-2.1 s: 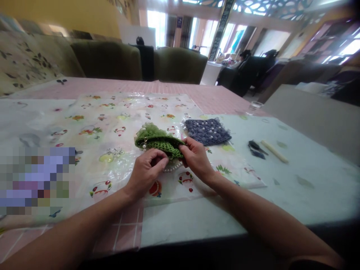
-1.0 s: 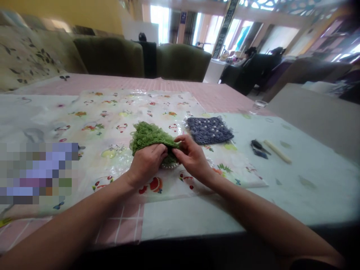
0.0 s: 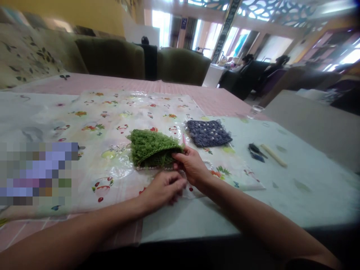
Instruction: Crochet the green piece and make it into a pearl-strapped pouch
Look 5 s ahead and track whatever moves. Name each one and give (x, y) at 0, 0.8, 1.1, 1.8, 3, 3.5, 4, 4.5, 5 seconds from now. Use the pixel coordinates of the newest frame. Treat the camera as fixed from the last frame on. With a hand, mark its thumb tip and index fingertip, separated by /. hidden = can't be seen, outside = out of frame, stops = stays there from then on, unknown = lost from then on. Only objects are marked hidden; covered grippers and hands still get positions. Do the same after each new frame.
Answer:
green crocheted pouch: (154, 149) (150, 146) (152, 146) (150, 142) (143, 141) (150, 140) stops
pink crochet hook: (183, 140) hidden hidden hidden hidden hidden hidden (182, 144) (191, 148)
left hand: (188, 182)/(186, 193) (167, 162)/(163, 172) unknown
right hand: (172, 155)/(175, 151) (165, 161)/(167, 148) (175, 154)/(169, 147) (168, 153)/(169, 159) (153, 151)/(153, 151) (167, 142)/(167, 144) (164, 149)/(162, 147) (189, 146)/(184, 142) (176, 151)/(179, 152)

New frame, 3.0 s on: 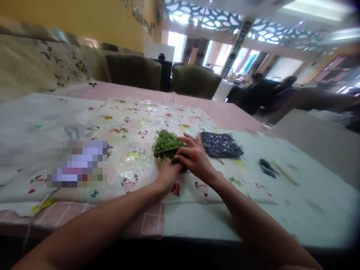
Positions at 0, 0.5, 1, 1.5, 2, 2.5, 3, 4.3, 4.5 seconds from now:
pink crochet hook: hidden hidden hidden (198, 152) (213, 156) (200, 164) (209, 158) (210, 169) (210, 169)
left hand: (187, 163)/(186, 155) (187, 161)/(183, 155) (180, 152)/(178, 150) (177, 150)/(175, 149) (181, 152)/(180, 153) (183, 154)/(183, 151) (182, 157)/(183, 155) (184, 154)/(181, 155) (184, 153)/(181, 155)
right hand: (177, 156)/(176, 155) (186, 149)/(185, 151) (188, 154)/(186, 152) (205, 155)/(200, 151) (199, 157)/(200, 158) (193, 166)/(190, 169) (211, 157)/(195, 160) (198, 167)/(196, 171) (199, 169)/(195, 172)

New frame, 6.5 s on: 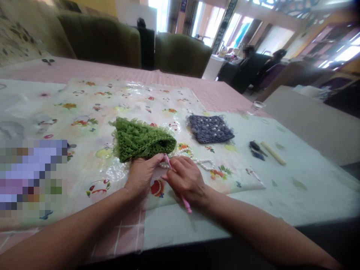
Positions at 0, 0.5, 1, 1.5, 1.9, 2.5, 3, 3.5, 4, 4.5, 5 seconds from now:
green crocheted pouch: (143, 141) (141, 140) (139, 139) (139, 139) (141, 140) (145, 141) (146, 141) (148, 141) (155, 136) (157, 134) (168, 137)
pink crochet hook: (178, 183) (196, 157) (187, 147) hidden hidden hidden hidden hidden hidden hidden hidden
left hand: (167, 153)/(165, 154) (160, 148)/(157, 148) (155, 148)/(153, 150) (156, 148)/(154, 149) (159, 149)/(157, 148) (166, 154)/(163, 152) (166, 154)/(162, 152) (170, 160)/(168, 156) (176, 165)/(173, 156) (174, 160)/(177, 149) (157, 144)/(153, 149)
right hand: (164, 176)/(168, 178) (184, 152)/(181, 154) (188, 142)/(181, 137) (181, 144)/(179, 143) (170, 147)/(170, 147) (167, 146)/(166, 148) (169, 141)/(166, 143) (169, 146)/(166, 149) (175, 144)/(173, 146) (175, 144)/(174, 147) (182, 145)/(182, 139)

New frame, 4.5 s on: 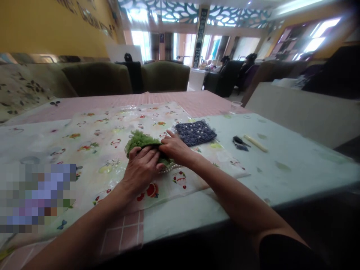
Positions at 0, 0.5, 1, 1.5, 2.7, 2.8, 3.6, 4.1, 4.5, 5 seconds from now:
green crocheted pouch: (145, 145) (153, 146) (157, 150) (157, 148) (155, 142) (154, 142) (154, 145) (153, 142) (149, 132) (146, 140)
left hand: (161, 162)/(162, 154) (147, 153)/(145, 158) (156, 151)/(156, 154) (157, 150)/(156, 149) (135, 145)/(137, 141) (135, 145)/(137, 134) (141, 151)/(138, 130) (139, 148)/(137, 130) (141, 149)/(140, 132) (135, 148)/(137, 146)
right hand: (162, 151)/(163, 153) (161, 149)/(161, 145) (163, 147)/(164, 150) (166, 147)/(163, 148) (170, 138)/(172, 141) (170, 138)/(171, 141) (152, 140)/(153, 143) (148, 134)/(148, 138) unknown

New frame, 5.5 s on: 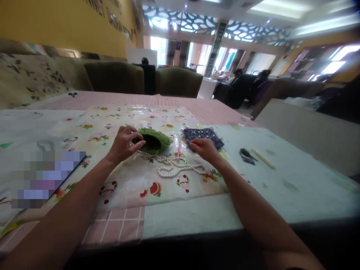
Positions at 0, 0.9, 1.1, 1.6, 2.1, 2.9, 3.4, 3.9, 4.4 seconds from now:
green crocheted pouch: (153, 140) (153, 141) (153, 141) (152, 142) (148, 143) (154, 144) (154, 144) (157, 144) (166, 146)
pink crochet hook: (179, 151) (179, 151) (179, 151) (179, 151) (183, 148) (189, 142) (188, 147) (187, 153) (186, 159)
green yarn strand: hidden hidden hidden hidden hidden (168, 155) (146, 141) (151, 144) hidden
left hand: (143, 142)/(142, 140) (147, 141)/(142, 151) (143, 139)/(139, 150) (145, 139)/(146, 144) (147, 141)/(147, 147) (154, 149)/(152, 157) (118, 126)/(120, 134) (117, 137)/(126, 136) (125, 193)/(139, 182)

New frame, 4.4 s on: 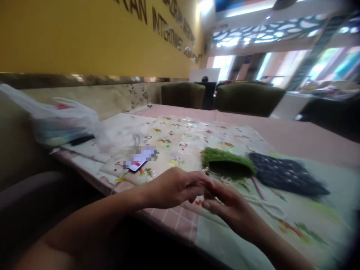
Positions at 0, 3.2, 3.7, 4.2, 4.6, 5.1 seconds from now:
green yarn strand: hidden hidden (216, 182) (219, 167) (211, 186) (211, 184)
small purple yarn needle: hidden (114, 122) (205, 182) (200, 168) (210, 183) (209, 183)
left hand: (202, 190)/(212, 187) (118, 124)/(117, 126) (208, 182)/(206, 187) (205, 169)/(201, 174) (210, 184)/(206, 189) (209, 184)/(207, 189)

